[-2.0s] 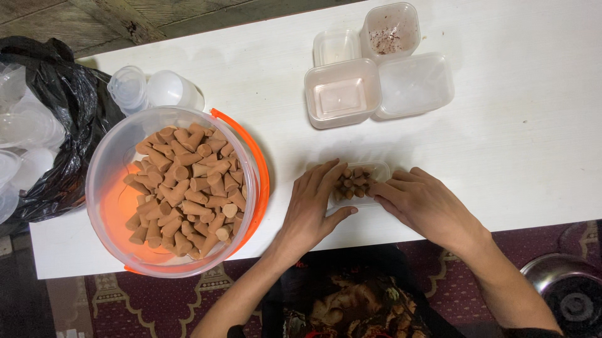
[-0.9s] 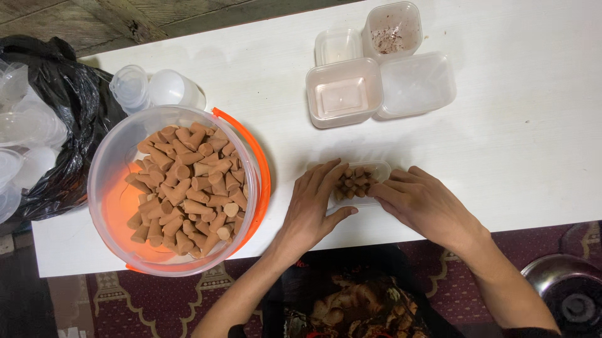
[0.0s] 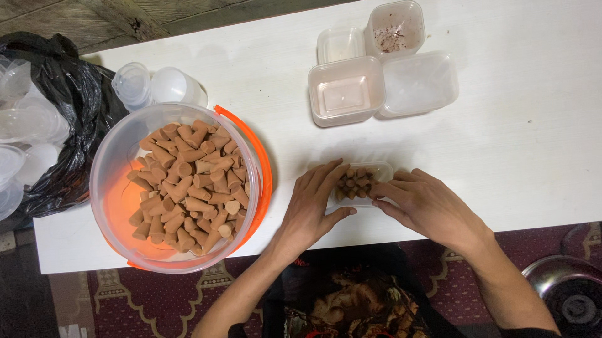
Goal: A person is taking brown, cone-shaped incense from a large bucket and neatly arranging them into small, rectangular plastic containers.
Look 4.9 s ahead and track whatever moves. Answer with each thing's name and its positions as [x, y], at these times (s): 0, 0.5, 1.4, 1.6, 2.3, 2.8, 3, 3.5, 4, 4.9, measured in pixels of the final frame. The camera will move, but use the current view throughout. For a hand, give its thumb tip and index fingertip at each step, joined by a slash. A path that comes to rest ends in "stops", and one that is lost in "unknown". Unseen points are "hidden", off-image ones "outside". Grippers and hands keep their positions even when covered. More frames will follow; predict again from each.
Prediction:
left hand: [355, 211]/[348, 166] [355, 211]/[348, 166] [355, 214]/[348, 169] [355, 214]/[347, 168] [355, 215]/[347, 169] [354, 215]/[347, 169] [354, 215]/[348, 169] [354, 215]/[347, 170] [354, 215]/[347, 170] [351, 231]/[341, 179]
right hand: [376, 203]/[374, 199] [374, 201]/[377, 201] [378, 201]/[378, 204] [381, 200]/[379, 202] [374, 204]/[379, 205] [375, 204]/[382, 207] [386, 207]/[383, 208] [394, 202]/[380, 203] [382, 201]/[376, 202] [392, 193]/[391, 180]

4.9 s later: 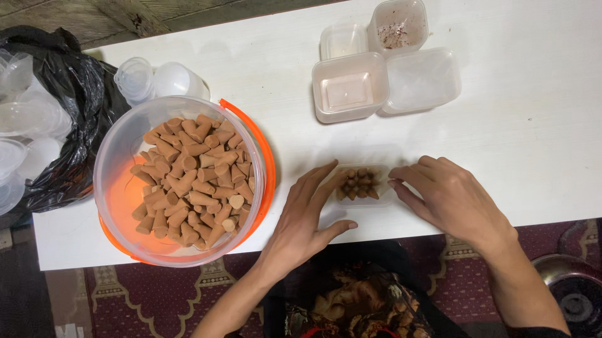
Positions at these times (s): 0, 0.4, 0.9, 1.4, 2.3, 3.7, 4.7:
brown incense cone: hidden hidden hidden hidden hidden [183, 153] [257, 172]
brown incense cone: hidden hidden hidden hidden hidden [115, 189] [173, 212]
left hand: [355, 223]/[345, 172] [316, 301]/[312, 265] [159, 282]/[140, 259] [106, 205]/[88, 190] [156, 171]/[151, 171] [108, 193]/[119, 174] [180, 219]/[160, 207]
right hand: [395, 186]/[394, 173] [388, 177]/[390, 169] [305, 169]/[304, 159] [216, 152]/[201, 140] [215, 142]/[210, 131] [192, 152]/[187, 145] [275, 176]/[270, 163]

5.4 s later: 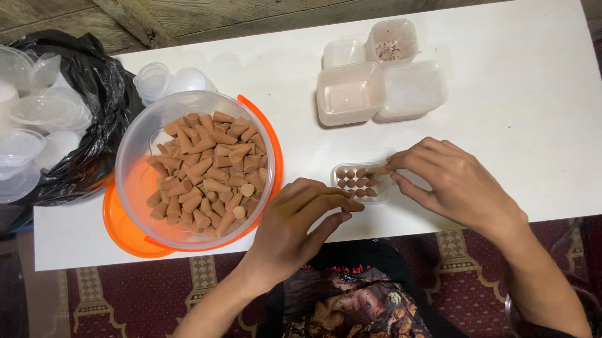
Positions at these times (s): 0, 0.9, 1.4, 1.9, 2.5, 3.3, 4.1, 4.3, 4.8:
brown incense cone: [354, 207] [351, 157] [351, 156] [352, 159] [373, 169] [379, 173] [377, 173] [376, 173] hidden
left hand: [349, 214]/[358, 206] [344, 161]/[347, 150] [344, 161]/[345, 150] [345, 162]/[345, 149] [365, 175]/[357, 164] [373, 195]/[375, 181] [373, 198]/[373, 186] [373, 198]/[372, 185] [376, 208]/[369, 169]
right hand: [394, 179]/[389, 169] [384, 182]/[386, 180] [380, 184]/[384, 180] [381, 180]/[385, 175] [379, 178]/[370, 157] [386, 187]/[387, 178] [380, 191]/[384, 189] [380, 190]/[386, 189] [383, 187]/[383, 184]

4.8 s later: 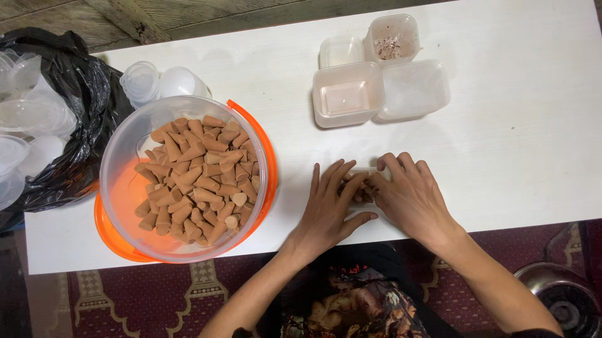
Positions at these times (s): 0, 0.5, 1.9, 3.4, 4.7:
left hand: [374, 214]/[367, 174] [368, 214]/[365, 171] [171, 230]/[157, 218] [161, 202]/[170, 199] [104, 186]/[103, 170]
right hand: [381, 193]/[381, 189] [380, 194]/[380, 193] [254, 190]/[248, 180] [215, 190]/[205, 177] [189, 206]/[198, 207]

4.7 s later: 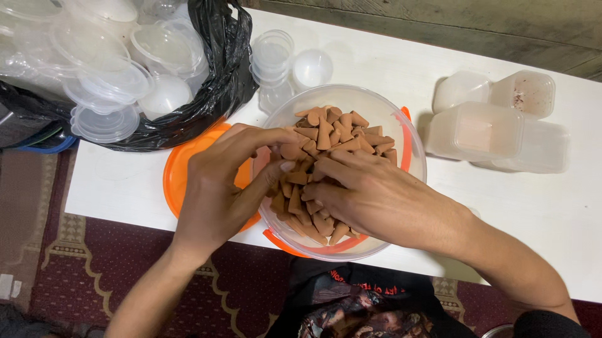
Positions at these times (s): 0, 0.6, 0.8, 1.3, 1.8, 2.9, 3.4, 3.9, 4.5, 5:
brown incense cone: [292, 152] [296, 151] [294, 154] [321, 179] [518, 311] [463, 220] [455, 219] [459, 217] hidden hidden
brown incense cone: hidden hidden hidden [382, 190] [492, 214] [459, 217] [460, 218] [466, 218] [470, 228] [471, 227]
left hand: [289, 161]/[293, 144] [294, 163]/[300, 141] [295, 167]/[294, 142] [324, 192]/[322, 163] [526, 303]/[518, 298] [453, 222]/[464, 218] [447, 221]/[455, 220] [450, 227]/[459, 215] [441, 230]/[460, 225] [441, 230]/[461, 224]
right hand: [326, 200]/[331, 203] [319, 209]/[320, 202] [321, 207]/[321, 203] [384, 198]/[376, 187] [506, 233]/[503, 220] [458, 242]/[458, 239] [458, 239]/[456, 236] [464, 241]/[460, 238] [478, 248]/[475, 255] [479, 245]/[477, 248]

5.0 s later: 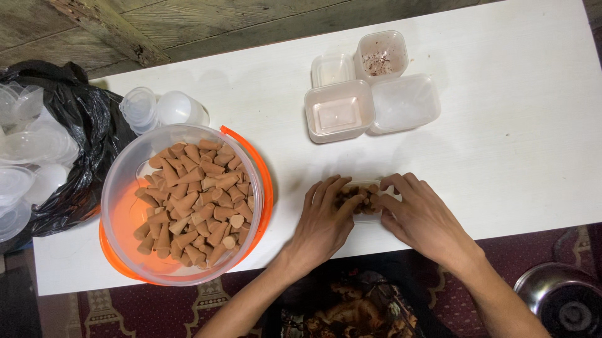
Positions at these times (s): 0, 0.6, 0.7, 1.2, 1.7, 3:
left hand: [347, 211]/[361, 199] [348, 219]/[357, 195] [350, 234]/[347, 201] [276, 312]/[267, 293] [138, 254]/[124, 243] [171, 246]/[170, 255]
right hand: [383, 214]/[386, 217] [386, 219]/[386, 219] [382, 218]/[377, 208] [360, 196]/[356, 192] [241, 186]/[225, 171] [202, 181]/[192, 161]

